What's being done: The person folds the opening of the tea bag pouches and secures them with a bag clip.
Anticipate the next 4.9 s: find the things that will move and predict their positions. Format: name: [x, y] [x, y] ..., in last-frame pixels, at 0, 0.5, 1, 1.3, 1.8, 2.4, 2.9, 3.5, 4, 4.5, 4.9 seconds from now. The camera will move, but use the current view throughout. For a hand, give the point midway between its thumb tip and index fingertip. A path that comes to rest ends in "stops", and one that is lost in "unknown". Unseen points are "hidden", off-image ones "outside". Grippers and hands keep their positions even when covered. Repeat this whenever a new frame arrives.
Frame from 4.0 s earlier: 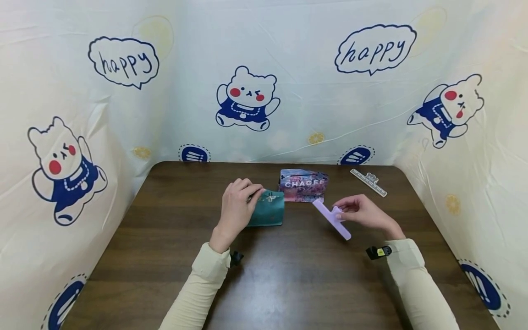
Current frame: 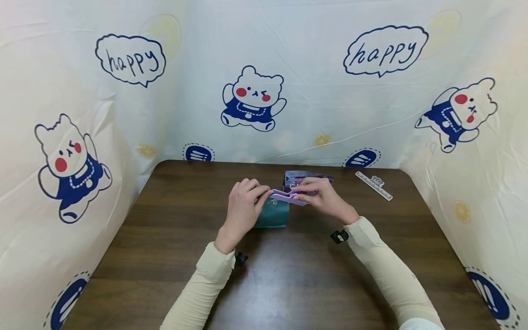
purple bag clip: [289, 197] [287, 195] [286, 194] [284, 193] [282, 193] [279, 191] [279, 191] [278, 191] [277, 191] [274, 189] [269, 190]
left hand: [264, 192] [261, 190] [259, 188] [258, 186] [252, 188] stops
right hand: [287, 196] [285, 194] [283, 192] [281, 190] [280, 190] [278, 187] [276, 188] [275, 187] [276, 189] [264, 191] [259, 194]

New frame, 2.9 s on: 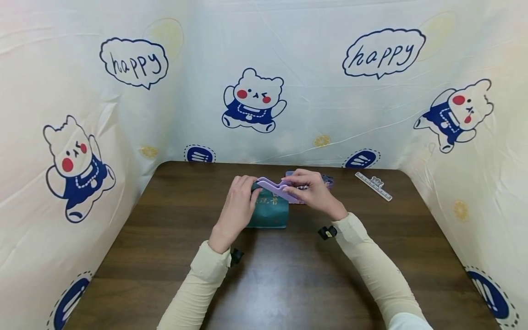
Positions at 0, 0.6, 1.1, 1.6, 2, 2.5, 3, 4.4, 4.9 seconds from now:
purple bag clip: [279, 191] [278, 191] [277, 191] [275, 189] [269, 189] [268, 183] [263, 166] [271, 170] [271, 170]
teal tea pouch: [266, 209] [266, 209] [267, 210] [267, 210] [266, 211] [265, 207] [259, 190] [259, 184] [259, 184]
pink and blue CHAGEE tea pouch: [306, 187] [306, 187] [306, 187] [306, 187] [306, 187] [306, 187] [306, 187] [313, 182] [319, 182]
left hand: [253, 186] [253, 187] [254, 189] [254, 189] [253, 190] [251, 183] [248, 164] [293, 171] [304, 172]
right hand: [277, 187] [275, 187] [276, 188] [265, 191] [259, 193] [258, 185] [253, 167] [293, 164] [310, 170]

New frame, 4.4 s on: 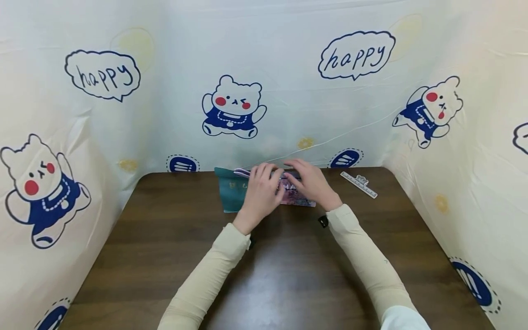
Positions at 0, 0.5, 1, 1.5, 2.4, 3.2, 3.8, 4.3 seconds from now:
pink and blue CHAGEE tea pouch: [290, 189] [298, 187] [298, 188] [301, 191] [303, 215] [280, 224] [276, 221] [272, 223]
left hand: [275, 176] [288, 176] [286, 179] [293, 185] [294, 198] [271, 206] [267, 207] [284, 210]
right hand: [276, 169] [294, 174] [296, 177] [303, 179] [305, 195] [281, 208] [288, 211] [288, 212]

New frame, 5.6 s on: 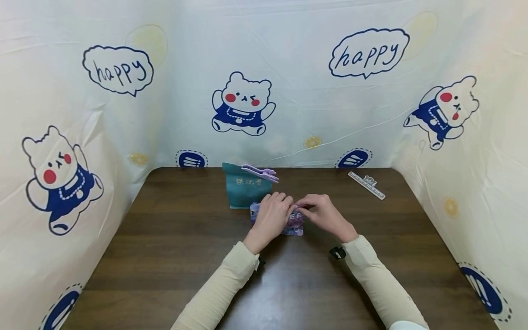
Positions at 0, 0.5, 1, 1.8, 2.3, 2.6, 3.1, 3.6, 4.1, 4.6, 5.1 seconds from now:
left hand: [286, 206] [283, 206] [277, 206] [274, 209] stops

